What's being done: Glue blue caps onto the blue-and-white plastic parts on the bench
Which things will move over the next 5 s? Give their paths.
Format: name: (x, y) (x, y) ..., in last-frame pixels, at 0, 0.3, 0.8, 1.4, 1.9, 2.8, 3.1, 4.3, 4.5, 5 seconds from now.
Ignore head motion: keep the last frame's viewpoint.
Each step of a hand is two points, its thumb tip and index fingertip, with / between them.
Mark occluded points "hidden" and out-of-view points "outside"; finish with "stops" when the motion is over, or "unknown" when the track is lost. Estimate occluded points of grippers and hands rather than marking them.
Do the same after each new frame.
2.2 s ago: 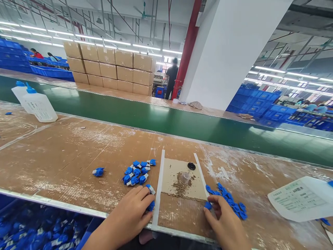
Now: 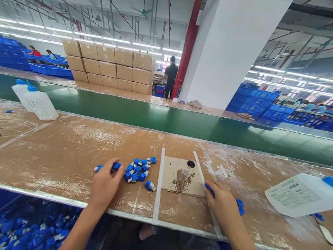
blue-and-white plastic part: (116, 167) (106, 165) (104, 161) stops
blue-and-white plastic part: (150, 185) (150, 185) (153, 187) (157, 187) (157, 191) (159, 197) (164, 201) (106, 165) (107, 161) (99, 168)
blue plastic cap: hidden (208, 185) (194, 198) (193, 197) (192, 196) (178, 187) (174, 200) hidden hidden hidden
blue plastic cap: hidden hidden hidden hidden hidden hidden hidden (213, 195) (212, 195) (187, 174)
left hand: (122, 167)/(120, 160) (108, 165)/(109, 158) (152, 193)/(154, 183) (155, 195)/(165, 190) (154, 196)/(164, 187) (162, 200)/(162, 188) (167, 207)/(166, 189) (109, 165)/(112, 161) (118, 166)/(119, 161) (142, 183)/(148, 177)
right hand: (209, 187)/(204, 183) (209, 186)/(203, 183) (198, 203)/(194, 197) (196, 199)/(193, 195) (195, 197)/(191, 196) (182, 190)/(185, 176) (180, 203)/(181, 186) (215, 192)/(210, 192) (214, 193)/(210, 194) (188, 177)/(187, 166)

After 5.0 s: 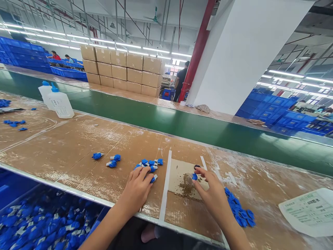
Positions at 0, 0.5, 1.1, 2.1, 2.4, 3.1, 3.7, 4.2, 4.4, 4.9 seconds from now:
blue-and-white plastic part: (153, 178) (165, 199) (168, 211) (124, 167) (115, 170) (91, 179) stops
blue-and-white plastic part: hidden hidden hidden hidden hidden (149, 181) (159, 188) (161, 194) stops
blue plastic cap: (195, 177) (189, 187) (174, 203) hidden hidden hidden hidden hidden hidden hidden
blue plastic cap: hidden hidden hidden hidden hidden (211, 208) (193, 176) (183, 193) (174, 196) (164, 194)
left hand: (149, 182)/(155, 177) (168, 205)/(171, 196) (168, 201)/(172, 193) (130, 166)/(131, 161) (120, 163)/(121, 155) (148, 183)/(153, 179) (163, 190)/(164, 182) (163, 195)/(164, 185) (164, 199)/(165, 185) (164, 199)/(167, 185)
right hand: (196, 180)/(195, 169) (193, 190)/(192, 180) (176, 210)/(179, 194) (222, 210)/(220, 204) (217, 207)/(216, 204) (211, 209)/(209, 206) (194, 179)/(193, 171) (188, 194)/(188, 182) (179, 198)/(179, 187) (166, 205)/(166, 192)

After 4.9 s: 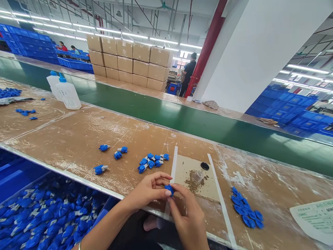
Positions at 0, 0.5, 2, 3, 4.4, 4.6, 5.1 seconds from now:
blue-and-white plastic part: (169, 190) (136, 159) (110, 146) stops
blue-and-white plastic part: hidden hidden (158, 178) (162, 193) (116, 155) stops
blue-and-white plastic part: hidden hidden hidden hidden (144, 162) (144, 163) (153, 170)
blue plastic cap: hidden hidden (200, 174) (170, 188) hidden hidden hidden
left hand: (171, 193)/(173, 180) (142, 160)/(141, 156) (159, 184)/(164, 176) (165, 186)/(168, 179) (138, 163)/(146, 158) (142, 166)/(149, 161) (156, 172)/(156, 165)
right hand: (172, 200)/(172, 187) (238, 198)/(237, 194) (201, 177)/(198, 168) (172, 194)/(174, 181) (231, 210)/(225, 209) (233, 214)/(228, 211) (229, 211)/(227, 202)

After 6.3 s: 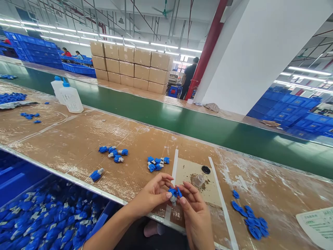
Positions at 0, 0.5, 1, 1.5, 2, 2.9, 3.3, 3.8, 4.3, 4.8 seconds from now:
blue-and-white plastic part: (173, 195) (165, 192) (123, 152) (114, 167) stops
blue-and-white plastic part: hidden hidden hidden (153, 174) (159, 182) (171, 194) (171, 194) (146, 172) (122, 159) (122, 159)
blue-and-white plastic part: hidden hidden hidden hidden hidden hidden hidden (158, 167) (158, 167) (159, 173)
blue plastic cap: hidden hidden hidden (225, 208) (222, 203) (181, 194) (174, 195) hidden hidden hidden
left hand: (173, 194)/(174, 180) (174, 196)/(173, 180) (128, 159)/(132, 152) (150, 173)/(155, 169) (156, 181)/(161, 177) (172, 198)/(173, 185) (171, 196)/(173, 184) (150, 173)/(154, 167) (156, 170)/(159, 166) (153, 173)/(160, 166)
right hand: (182, 197)/(184, 183) (168, 205)/(168, 189) (235, 202)/(228, 201) (226, 210)/(222, 204) (221, 206)/(224, 191) (186, 196)/(186, 181) (176, 199)/(181, 184) (225, 186)/(225, 182) (230, 190)/(228, 193) (229, 213)/(222, 204)

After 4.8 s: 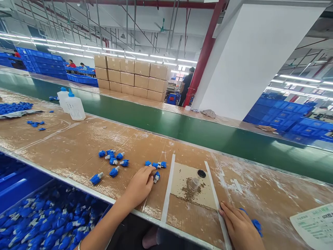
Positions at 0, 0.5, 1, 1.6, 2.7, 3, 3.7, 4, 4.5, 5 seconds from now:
blue-and-white plastic part: (157, 177) (158, 178) (158, 177) (171, 191) (135, 163) (134, 162) (134, 158) stops
blue-and-white plastic part: (148, 164) (148, 164) (148, 164) (148, 164) (148, 164) (148, 164) (148, 168) (157, 176) (168, 189) (170, 191)
blue plastic cap: hidden (226, 206) (195, 180) (181, 192) hidden hidden hidden hidden hidden hidden
blue plastic cap: hidden hidden hidden hidden hidden hidden hidden (213, 197) (194, 182) (180, 192)
left hand: (150, 177)/(157, 170) (157, 181)/(163, 176) (160, 179)/(164, 175) (174, 197)/(173, 181) (137, 163)/(140, 161) (140, 161)/(144, 157) (147, 170)/(153, 165) (157, 179)/(162, 175) (171, 194)/(172, 185) (172, 198)/(173, 184)
right hand: (224, 216)/(219, 208) (222, 206)/(220, 199) (196, 181)/(196, 171) (185, 195)/(186, 182) (243, 216)/(241, 216) (239, 217)/(237, 214) (224, 226)/(221, 220) (214, 200)/(215, 190) (195, 185)/(197, 177) (185, 195)/(185, 186)

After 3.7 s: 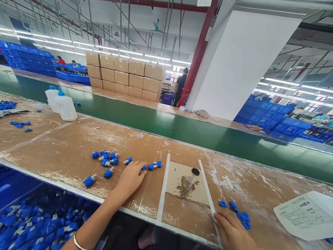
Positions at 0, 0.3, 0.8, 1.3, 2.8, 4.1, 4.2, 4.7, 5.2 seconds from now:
blue-and-white plastic part: (143, 169) (153, 176) (164, 188) (166, 191) (130, 166) stops
blue-and-white plastic part: (151, 167) (151, 167) (151, 167) (151, 167) (155, 166) (159, 182) stops
blue plastic cap: hidden (206, 194) (188, 181) (175, 191) hidden hidden hidden hidden hidden
blue plastic cap: hidden hidden (220, 202) (220, 202) hidden hidden hidden (214, 197) hidden
left hand: (143, 171)/(148, 165) (153, 179)/(157, 175) (166, 194)/(168, 185) (168, 197)/(168, 183) (151, 168)/(156, 167) (162, 183)/(160, 178) stops
right hand: (217, 221)/(214, 216) (207, 197)/(208, 188) (190, 184)/(191, 176) (180, 193)/(180, 185) (217, 199)/(214, 203) (218, 203)/(209, 198) (220, 204)/(210, 197) (218, 198)/(215, 195) (218, 194)/(215, 195)

